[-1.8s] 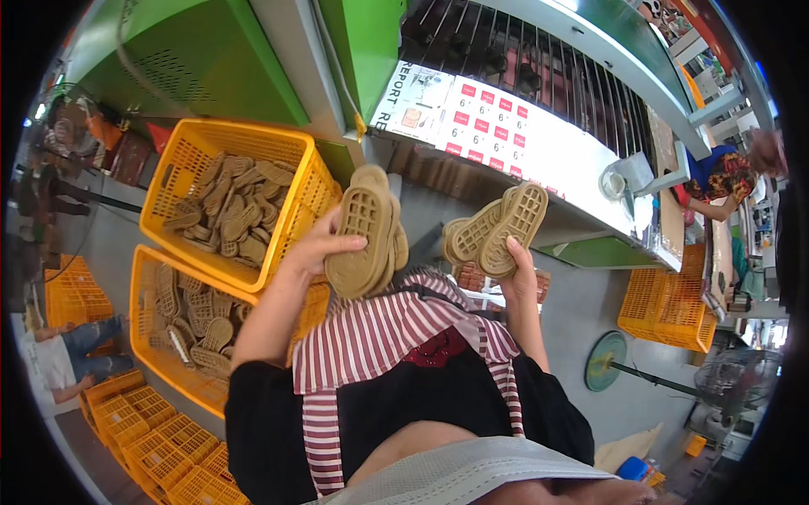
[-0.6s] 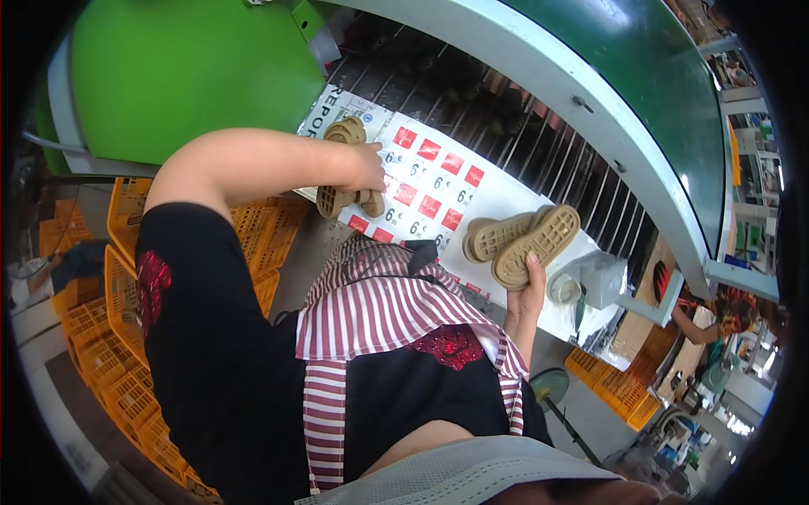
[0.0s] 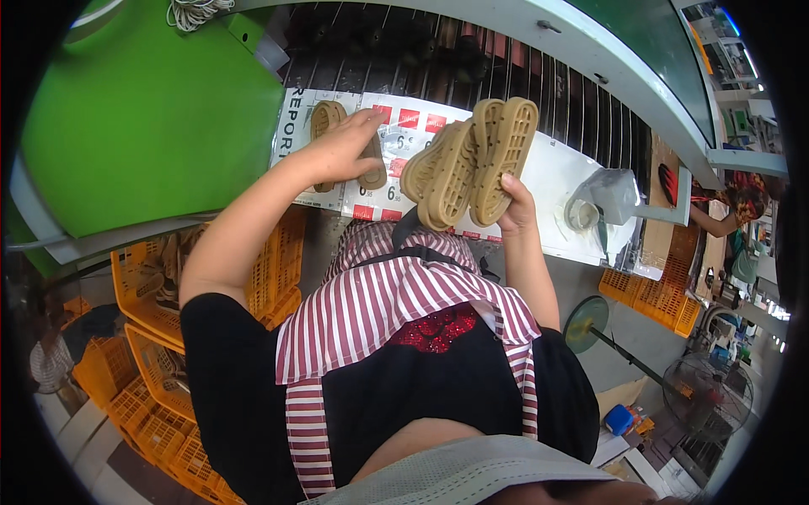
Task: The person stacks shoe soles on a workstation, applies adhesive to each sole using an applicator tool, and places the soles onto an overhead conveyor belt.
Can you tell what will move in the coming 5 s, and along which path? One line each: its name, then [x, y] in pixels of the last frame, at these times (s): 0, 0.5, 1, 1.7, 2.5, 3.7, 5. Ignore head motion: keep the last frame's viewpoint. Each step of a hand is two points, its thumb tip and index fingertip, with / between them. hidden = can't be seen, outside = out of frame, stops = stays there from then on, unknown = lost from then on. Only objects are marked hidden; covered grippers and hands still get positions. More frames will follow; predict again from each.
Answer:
bunch of tan shoe soles: [471, 164] [482, 151] [490, 161] [517, 167] [435, 155] [412, 149] [447, 177]
tan shoe sole: hidden [434, 137] [444, 149] [434, 156] [375, 145] hidden [374, 138]
left hand: [376, 171]/[386, 120] [448, 193]/[428, 129] [448, 197]/[440, 143] [420, 173]/[433, 140] [385, 145]/[394, 142] [422, 165]/[429, 146] [429, 173]/[400, 146]
right hand: [503, 176]/[487, 151] [503, 177]/[482, 139] [510, 181]/[491, 144] [535, 180]/[508, 146] [439, 161]/[435, 151] [424, 189]/[435, 155] [497, 221]/[491, 210]

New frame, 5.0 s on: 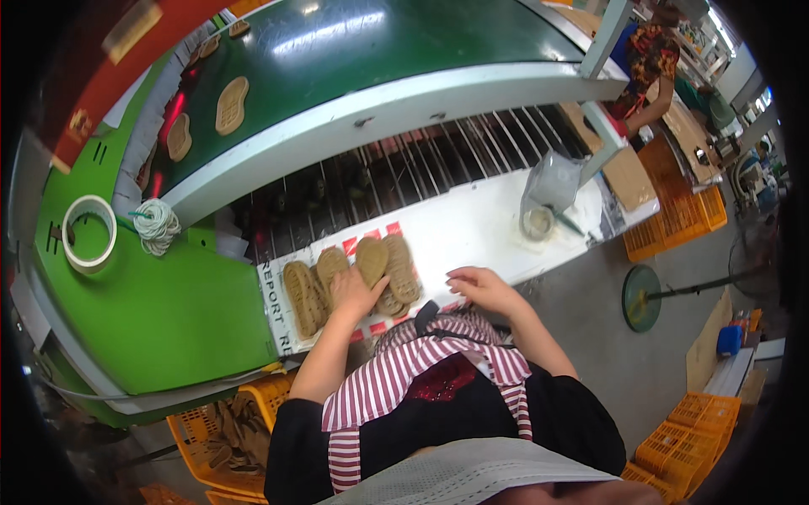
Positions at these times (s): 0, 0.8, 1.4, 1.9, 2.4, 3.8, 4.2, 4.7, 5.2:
tan shoe sole: [370, 265] [364, 267] [410, 293] [461, 301] [452, 300] [430, 266] [446, 250] [462, 271] [470, 277]
green adhesive applicator brush: [565, 221] [565, 221] [565, 221] [565, 221] [567, 218] [560, 238] [568, 250] [534, 285] [515, 296]
left hand: [386, 281]/[356, 272] [380, 283]/[346, 276] [384, 294]/[424, 273] [448, 298]/[476, 289] [450, 302]/[469, 293] [463, 282]/[427, 240] [473, 259]/[457, 227] [489, 267]/[454, 243] [493, 272]/[484, 255]
right hand: [453, 285]/[448, 279] [490, 264]/[480, 264] [577, 245]/[567, 242] [573, 210]/[560, 208] [583, 212]/[570, 206] [557, 217]/[559, 219] [568, 229]/[568, 230] [535, 269]/[536, 260] [507, 286]/[510, 276]

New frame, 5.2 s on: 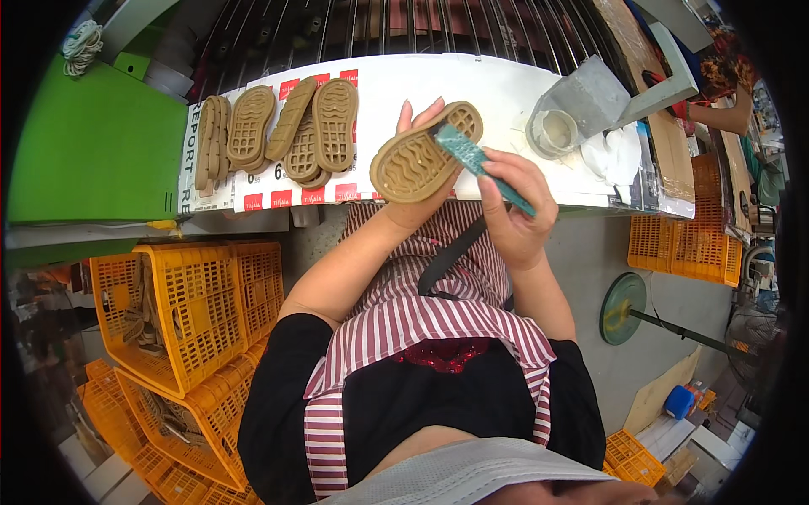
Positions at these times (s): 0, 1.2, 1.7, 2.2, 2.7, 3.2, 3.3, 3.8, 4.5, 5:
tan shoe sole: [426, 151] [455, 186] [441, 172] [457, 167] [453, 173] [452, 153] [456, 151] [401, 98] outside outside
green adhesive applicator brush: [484, 168] [478, 174] [510, 187] [490, 192] [508, 157] [512, 128] [489, 148] [537, 139] [539, 150] [595, 145]
left hand: [467, 159]/[459, 124] [473, 245]/[484, 190] [443, 219]/[466, 159] [414, 147]/[461, 148] [417, 151]/[469, 168] [420, 137]/[462, 138] [425, 137]/[465, 136] [342, 92]/[393, 79] outside [380, 205]/[391, 182]
right hand: [481, 179]/[491, 162] [502, 166]/[486, 150] [539, 181]/[521, 170] [530, 175]/[508, 163] [537, 151]/[518, 138] [526, 143]/[515, 128] [509, 162]/[496, 150] [561, 160]/[562, 143] [555, 169]/[555, 156] [605, 178]/[605, 163]

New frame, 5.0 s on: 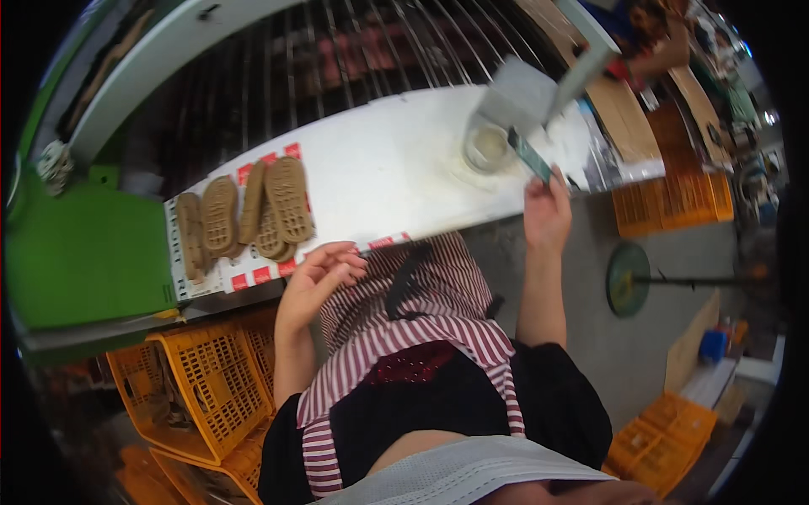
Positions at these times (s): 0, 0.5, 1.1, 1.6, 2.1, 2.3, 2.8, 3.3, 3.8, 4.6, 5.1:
bunch of tan shoe soles: [283, 208] [283, 208] [283, 208] [283, 208] [283, 208] [283, 208] [287, 216] [276, 211] [264, 210] stops
tan shoe sole: [252, 202] [252, 202] [252, 202] [257, 197] [251, 195] [231, 199] [225, 222] [201, 228] [231, 213] stops
left hand: [346, 268]/[352, 246] [378, 269]/[384, 250] [372, 248]/[371, 229] [284, 223]/[262, 207] [252, 216]/[246, 210] [222, 216]/[222, 211] [206, 247]/[211, 240] [193, 254]/[201, 245] [230, 222]/[222, 218] [125, 407]/[211, 357] unknown
right hand: [554, 182]/[551, 167] [547, 163]/[537, 158] [489, 203]/[480, 204] [423, 213]/[418, 208] [388, 218]/[381, 206] [316, 241]/[301, 211] [310, 233]/[297, 210] [296, 249]/[283, 224] [300, 237]/[280, 217] [416, 210]/[403, 200] [412, 215]/[400, 208]

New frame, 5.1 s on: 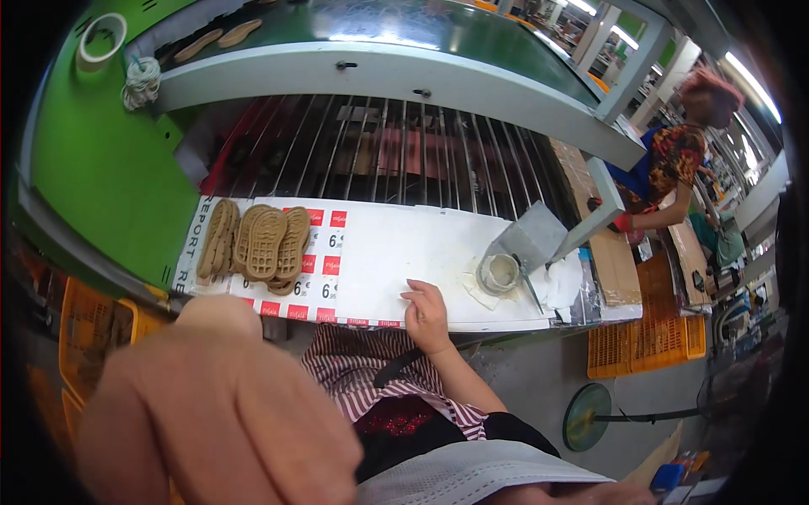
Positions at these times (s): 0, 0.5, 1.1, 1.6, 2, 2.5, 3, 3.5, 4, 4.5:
left hand: outside [291, 441]/[345, 432] [376, 268]/[377, 257] [372, 263]/[375, 256] [380, 279]/[384, 274] [466, 376]/[487, 351] [460, 377]/[464, 361] [446, 371]/[446, 368] [444, 367]/[451, 367] [443, 358]/[441, 369]
right hand: [416, 304]/[409, 294] [413, 304]/[407, 297] [408, 306]/[403, 298] [399, 323]/[392, 317] [442, 301]/[434, 294] [636, 272]/[643, 259] [651, 228]/[659, 227] [650, 213]/[667, 209] [632, 215]/[639, 219] [623, 217]/[632, 223]

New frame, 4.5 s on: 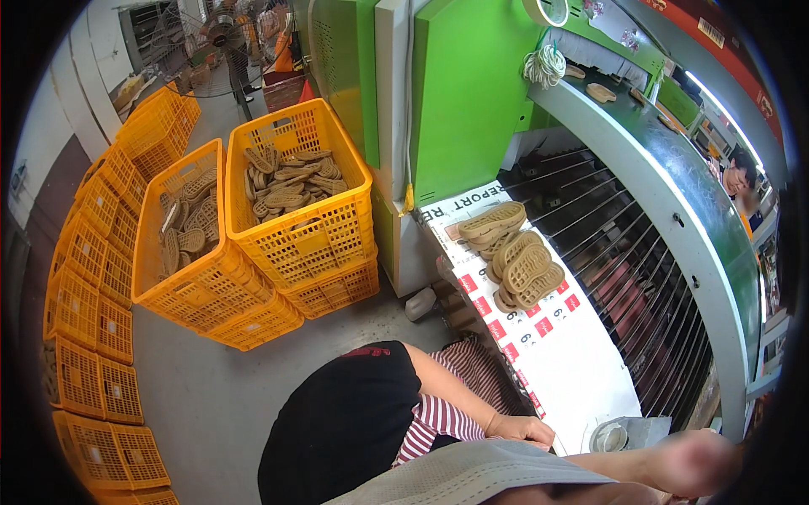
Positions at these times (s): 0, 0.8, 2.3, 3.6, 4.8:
left hand: [542, 453]/[527, 458] [531, 463]/[516, 465] [498, 454]/[495, 447] [502, 451]/[501, 445] [557, 393]/[566, 388]
right hand: [708, 459]/[708, 466] [707, 457]/[706, 464] [499, 457]/[497, 456] [492, 429]/[494, 430] [489, 466]/[490, 471]

